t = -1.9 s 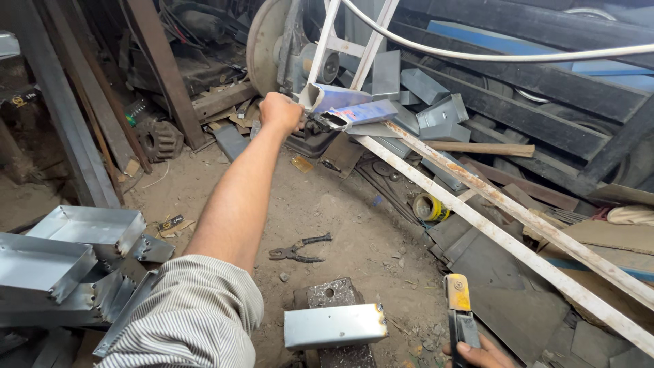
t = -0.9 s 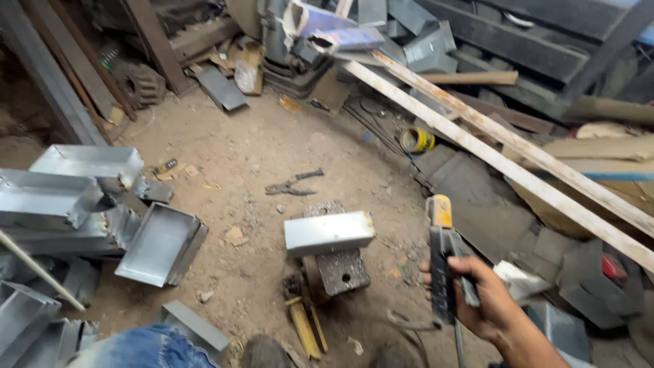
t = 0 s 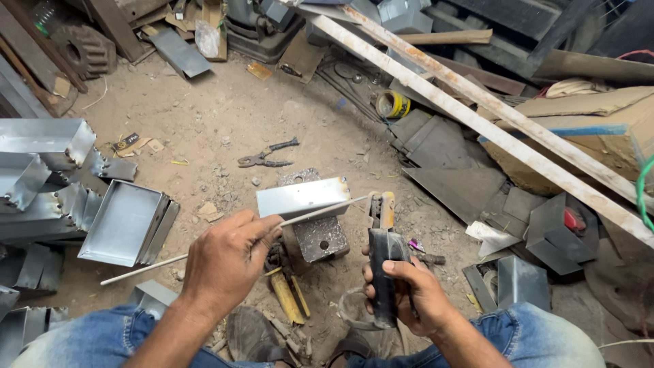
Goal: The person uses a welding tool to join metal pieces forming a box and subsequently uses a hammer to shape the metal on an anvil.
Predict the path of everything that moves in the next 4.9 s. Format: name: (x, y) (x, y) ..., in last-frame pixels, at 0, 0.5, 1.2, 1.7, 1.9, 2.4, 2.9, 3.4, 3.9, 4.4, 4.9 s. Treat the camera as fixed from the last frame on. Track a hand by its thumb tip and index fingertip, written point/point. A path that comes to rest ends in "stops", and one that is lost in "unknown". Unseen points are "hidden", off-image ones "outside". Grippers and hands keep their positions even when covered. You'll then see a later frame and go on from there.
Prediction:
black and yellow electrode holder: (383, 256) (368, 265) (369, 264) (369, 266) (369, 263) (375, 259) (377, 262) (373, 264) (374, 263) (380, 252) (382, 259)
thin welding rod: (235, 238) (215, 243) (206, 247) (209, 254) (213, 256) (217, 240) (214, 229) (203, 232) (229, 245) (243, 233) (226, 229)
left hand: (275, 236)/(276, 223) (264, 247)/(272, 230) (267, 246)/(270, 237) (277, 246)/(275, 240) (281, 244)/(281, 238) (275, 234)/(284, 228) (264, 232)/(273, 222) (265, 236)/(276, 227) (277, 230)/(289, 227) (280, 234)/(293, 223) (270, 234)/(278, 223)
right hand: (388, 268)/(368, 252) (373, 275)/(363, 265) (366, 281)/(363, 272) (365, 282)/(363, 276) (364, 278)/(365, 272) (369, 278)/(367, 270) (377, 275)/(366, 268) (372, 279)/(365, 276) (370, 281)/(366, 271) (369, 278)/(367, 261) (381, 282)/(371, 269)

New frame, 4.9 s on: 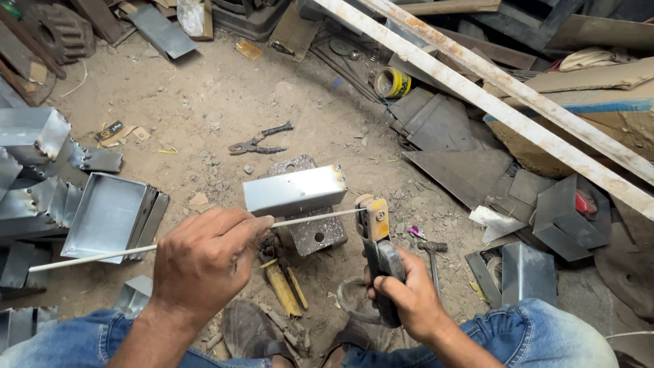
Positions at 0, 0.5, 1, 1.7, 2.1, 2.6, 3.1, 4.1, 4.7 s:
black and yellow electrode holder: (381, 261) (380, 256) (415, 197) (392, 214) (386, 219) stops
thin welding rod: (199, 239) (221, 231) (386, 122) (378, 161) (373, 159) stops
galvanized sheet metal box: (294, 190) (294, 190) (294, 190) (299, 190) (291, 184) (291, 194) (289, 195) (295, 197) (327, 187)
ball-peen hammer: (433, 270) (433, 270) (433, 270) (433, 270) (433, 270) (433, 270) (432, 278) (451, 280) (318, 193)
left hand: (256, 236)/(265, 224) (259, 225)/(281, 218) (268, 195)/(258, 156) (275, 186)/(244, 140) (284, 220)/(261, 188) (289, 203)/(291, 205) (316, 231)/(301, 240) (313, 191)/(324, 172) (304, 178)/(298, 156)
right hand: (380, 281)/(370, 266) (372, 280)/(365, 244) (412, 189)/(409, 194) (402, 205)/(393, 210) (411, 169)/(411, 164) (428, 254)/(434, 248) (430, 271)/(437, 263) (420, 242)/(408, 240) (372, 218)/(355, 177)

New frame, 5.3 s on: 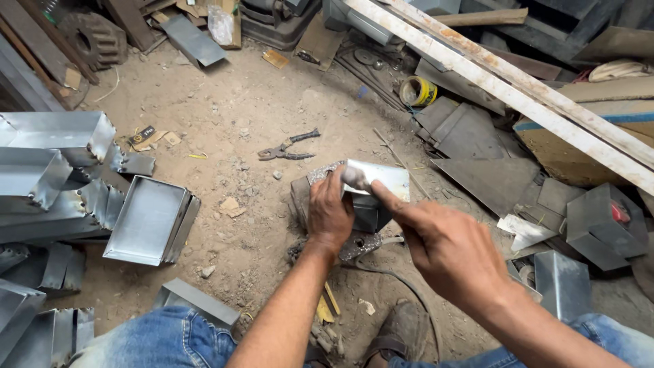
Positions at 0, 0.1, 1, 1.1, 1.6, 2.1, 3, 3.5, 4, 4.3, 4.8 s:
galvanized sheet metal box: (372, 194) (372, 192) (362, 197) (357, 198) (333, 200) (345, 219) (379, 240) (379, 277) (345, 185) (346, 189) (354, 188)
ball-peen hammer: (379, 197) (379, 196) (505, 223) (511, 221) (515, 216) (493, 229) (495, 259) (479, 252) (520, 228) (426, 242) (389, 235)
left hand: (345, 187)/(342, 162) (346, 188)/(342, 161) (334, 180)/(344, 161) (339, 171)/(351, 168) (328, 176)/(336, 167) (340, 192)/(334, 185) (371, 207)/(359, 164) (388, 238)/(375, 231) (307, 189)/(304, 191) (322, 190)/(312, 186) (324, 183)/(324, 183)
right hand: (405, 223)/(370, 184) (406, 223)/(372, 183) (477, 229)/(486, 195) (473, 231)/(483, 200) (457, 228)/(464, 201) (415, 245)/(428, 223) (410, 239)/(419, 220) (399, 254)/(404, 224) (444, 231)/(452, 205) (410, 257)/(393, 226) (387, 252)/(368, 227)

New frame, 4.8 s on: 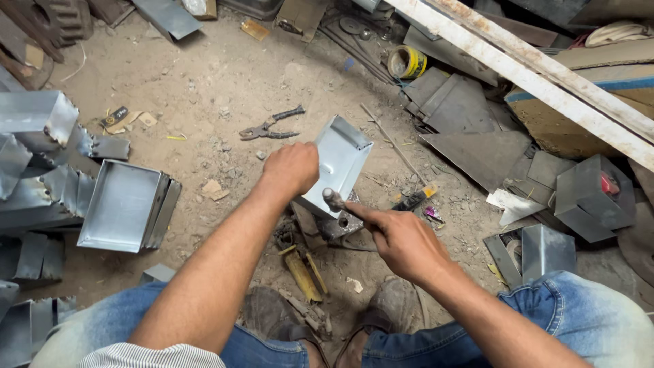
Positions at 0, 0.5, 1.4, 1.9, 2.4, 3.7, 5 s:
galvanized sheet metal box: (335, 166) (339, 163) (354, 148) (368, 153) (364, 154) (355, 149) (309, 162)
ball-peen hammer: (355, 212) (366, 216) (370, 215) (360, 222) (358, 220) (355, 219) (401, 218)
left hand: (303, 162)/(305, 163) (310, 152)/(303, 149) (334, 149)/(329, 113) (383, 169)/(356, 122) (376, 166)/(351, 125) (370, 155)/(336, 137) (284, 153)/(287, 159)
right hand: (367, 230)/(348, 205) (380, 244)/(363, 213) (383, 241)/(369, 205) (372, 242)/(359, 217) (374, 244)/(353, 212) (378, 244)/(357, 208) (400, 234)/(412, 212)

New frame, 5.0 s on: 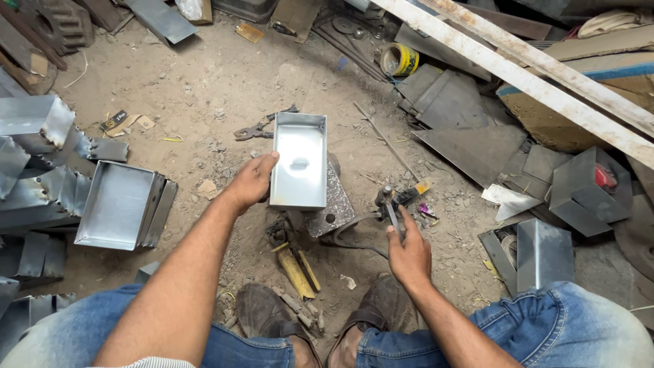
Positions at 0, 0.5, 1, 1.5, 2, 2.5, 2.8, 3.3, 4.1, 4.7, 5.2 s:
galvanized sheet metal box: (299, 162) (303, 161) (314, 147) (320, 138) (315, 165) (319, 168) (308, 179) (307, 180) (315, 155) (313, 194) (334, 160)
ball-peen hammer: (392, 216) (390, 218) (391, 209) (412, 207) (373, 213) (352, 223) (421, 208) (436, 240) (423, 189) (350, 166) (336, 166)
left hand: (274, 153)/(278, 159) (280, 150)/(286, 157) (289, 135)/(303, 150) (286, 135)/(306, 144) (299, 152)/(284, 158) (305, 154)/(291, 165) (285, 173)/(279, 181) (313, 166)/(328, 151) (277, 155)/(273, 134) (290, 168)/(290, 173) (310, 171)/(298, 151)
right hand: (391, 232)/(403, 210) (385, 230)/(400, 206) (394, 221)/(396, 206) (403, 214)/(414, 206) (381, 235)/(371, 206) (363, 240)/(341, 210) (413, 219)/(428, 194) (424, 244)/(439, 240) (421, 202)/(427, 182) (365, 194)/(348, 144) (353, 195)/(326, 156)

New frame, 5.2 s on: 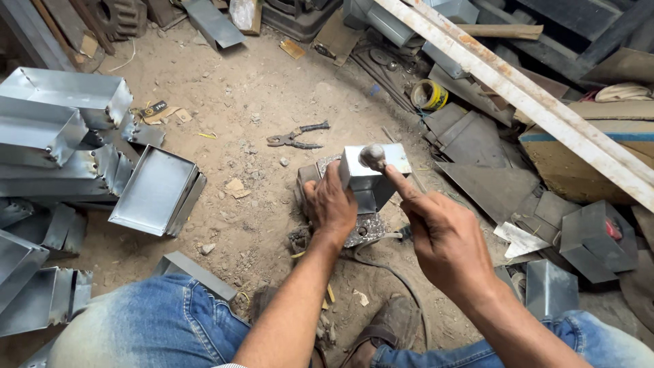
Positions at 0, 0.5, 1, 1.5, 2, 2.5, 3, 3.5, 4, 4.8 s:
black and yellow electrode holder: (406, 232) (406, 232) (406, 232) (406, 232) (406, 232) (406, 232) (406, 232) (406, 232) (415, 225) (517, 229)
thin welding rod: (389, 136) (389, 136) (389, 136) (389, 136) (389, 136) (389, 136) (389, 136) (389, 136) (438, 162) (537, 157)
galvanized sheet metal box: (372, 178) (373, 181) (374, 184) (375, 185) (374, 186) (375, 189) (355, 171) (328, 174) (338, 175) (361, 175)
ball-peen hammer: (396, 181) (392, 185) (403, 188) (391, 197) (383, 184) (398, 190) (453, 268) (441, 270) (451, 274) (488, 289)
left hand: (347, 184)/(340, 164) (356, 189)/(343, 163) (358, 188)/(343, 166) (350, 195)/(344, 166) (353, 196)/(343, 168) (344, 201)/(342, 171) (337, 154)/(346, 150) (331, 166)/(334, 160) (340, 196)/(350, 146) (429, 302)/(425, 273)
right hand: (407, 209)/(390, 171) (409, 217)/(392, 177) (409, 217)/(393, 180) (404, 221)/(392, 186) (392, 208)/(375, 173) (407, 211)/(392, 196) (446, 275)/(453, 277) (440, 265)/(446, 261) (415, 216)/(410, 222) (509, 240)/(534, 224)

